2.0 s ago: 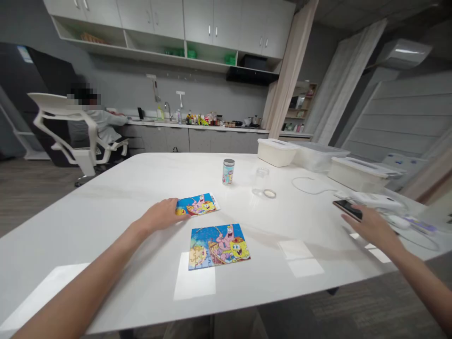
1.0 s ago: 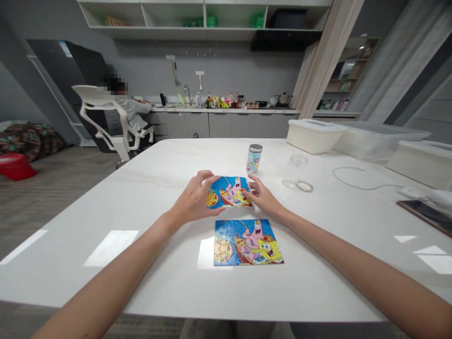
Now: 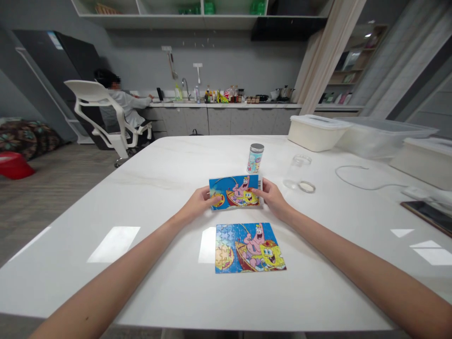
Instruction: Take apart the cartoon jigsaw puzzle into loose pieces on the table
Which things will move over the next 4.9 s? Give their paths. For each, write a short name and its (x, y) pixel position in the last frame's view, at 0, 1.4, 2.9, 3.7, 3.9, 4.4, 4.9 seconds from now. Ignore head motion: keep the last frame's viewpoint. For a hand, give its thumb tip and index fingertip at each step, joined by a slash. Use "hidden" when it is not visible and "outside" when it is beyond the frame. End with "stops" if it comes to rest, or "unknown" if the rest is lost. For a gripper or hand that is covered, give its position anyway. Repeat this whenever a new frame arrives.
cartoon reference picture card: (235, 192) (240, 198) (212, 193) (212, 189) (207, 190) (183, 200) (184, 200)
clear plastic jar: (297, 171) (297, 171) (297, 171) (297, 171) (291, 172) (262, 180) (261, 178)
left hand: (225, 198)/(226, 191) (224, 198)/(226, 199) (222, 236)/(219, 219) (219, 210)/(220, 199) (219, 208)/(216, 201) (204, 197)/(199, 202) (222, 256)/(224, 224)
right hand: (250, 190)/(250, 182) (256, 198)/(250, 194) (251, 190)/(253, 207) (297, 159)/(313, 154) (281, 169)/(293, 164) (260, 181)/(262, 169) (279, 181)/(274, 181)

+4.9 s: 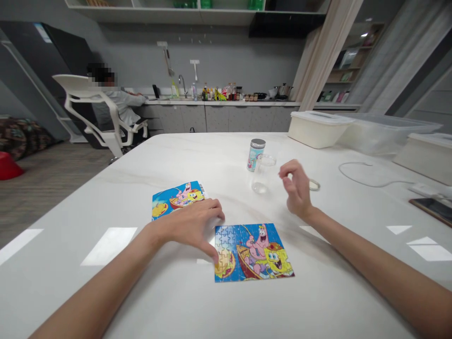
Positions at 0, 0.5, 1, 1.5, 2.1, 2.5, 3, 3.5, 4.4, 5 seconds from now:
blue corner puzzle piece: (218, 228) (220, 226) (221, 224) (223, 222) (223, 224) (223, 224) (223, 223) (223, 223) (218, 214) (219, 216)
left hand: (222, 262)/(223, 226) (227, 272)/(226, 231) (223, 258)/(224, 225) (226, 224)/(221, 216) (224, 227)/(219, 213) (222, 227)/(220, 214) (222, 224)/(222, 212) (224, 224)/(221, 213) (224, 218)/(222, 218) (229, 227)/(227, 222)
right hand: (284, 177)/(278, 177) (238, 266)/(229, 227) (239, 259)/(231, 223) (238, 259)/(231, 223) (239, 260)/(230, 228) (235, 254)/(225, 238) (235, 252)/(225, 237) (233, 253)/(224, 242) (237, 222)/(233, 221) (236, 229)/(245, 239)

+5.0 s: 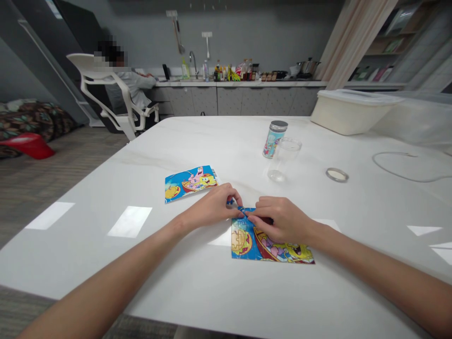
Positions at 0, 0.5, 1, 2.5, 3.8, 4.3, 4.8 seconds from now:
blue corner puzzle piece: (232, 202) (236, 196) (243, 198) (247, 201) (230, 196) stops
blue puzzle piece: (241, 209) (241, 199) (246, 202) (250, 204) (242, 196) stops
left hand: (242, 214)/(240, 208) (242, 203)/(234, 197) (243, 200)/(245, 197) (245, 208)/(245, 200) (232, 200)/(231, 198) (237, 201)/(242, 200) (238, 203)/(240, 204)
right hand: (251, 217)/(259, 227) (250, 215)/(258, 226) (253, 209)/(251, 204) (249, 210)/(250, 201) (250, 209)/(242, 204) (253, 209)/(243, 203) (254, 207)/(243, 203)

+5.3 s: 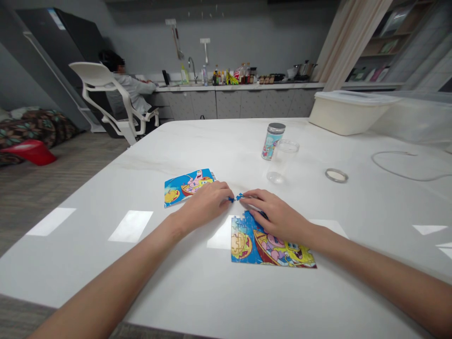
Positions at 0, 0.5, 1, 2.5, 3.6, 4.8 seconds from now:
left hand: (226, 199)/(234, 202) (226, 198)/(232, 202) (227, 198)/(232, 203) (248, 216)/(245, 214) (248, 221)/(245, 214) (249, 210)/(245, 212)
right hand: (252, 210)/(238, 204) (253, 211)/(239, 206) (253, 211)/(239, 208) (256, 210)/(250, 212) (252, 216)/(253, 216) (251, 207)/(251, 209)

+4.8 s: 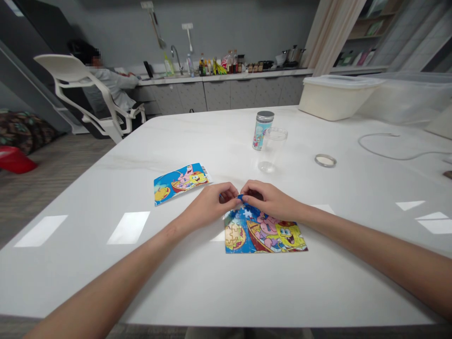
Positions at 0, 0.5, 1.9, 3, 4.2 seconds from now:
blue puzzle piece: (240, 198) (231, 191) hidden (224, 189) hidden
left hand: (241, 202)/(238, 205) (224, 190)/(224, 194) (246, 219)/(241, 208) (247, 211)/(243, 207) (243, 206)/(246, 207)
right hand: (243, 199)/(244, 201) (250, 205)/(243, 204) (248, 199)/(243, 193) (253, 205)/(245, 199) (249, 205)/(244, 198)

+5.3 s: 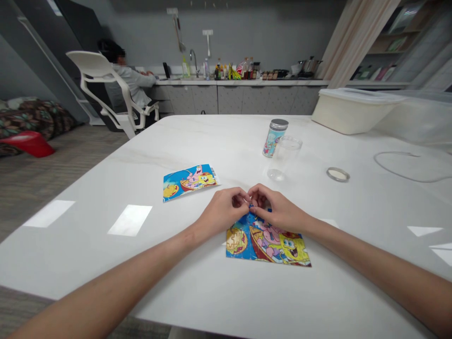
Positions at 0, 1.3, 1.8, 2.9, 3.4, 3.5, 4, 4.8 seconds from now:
left hand: (246, 206)/(250, 207) (245, 203)/(241, 204) (244, 202)/(243, 207) (241, 202)/(241, 204) (232, 197)/(235, 200) (235, 197)/(236, 202) (231, 193)/(235, 194) (197, 174)/(189, 171)
right hand: (251, 210)/(249, 202) (252, 204)/(253, 200) (250, 200)/(249, 198) (253, 197)/(253, 196) (256, 200)/(254, 202) (256, 202)/(253, 203) (256, 214)/(251, 206) (256, 208)/(253, 205)

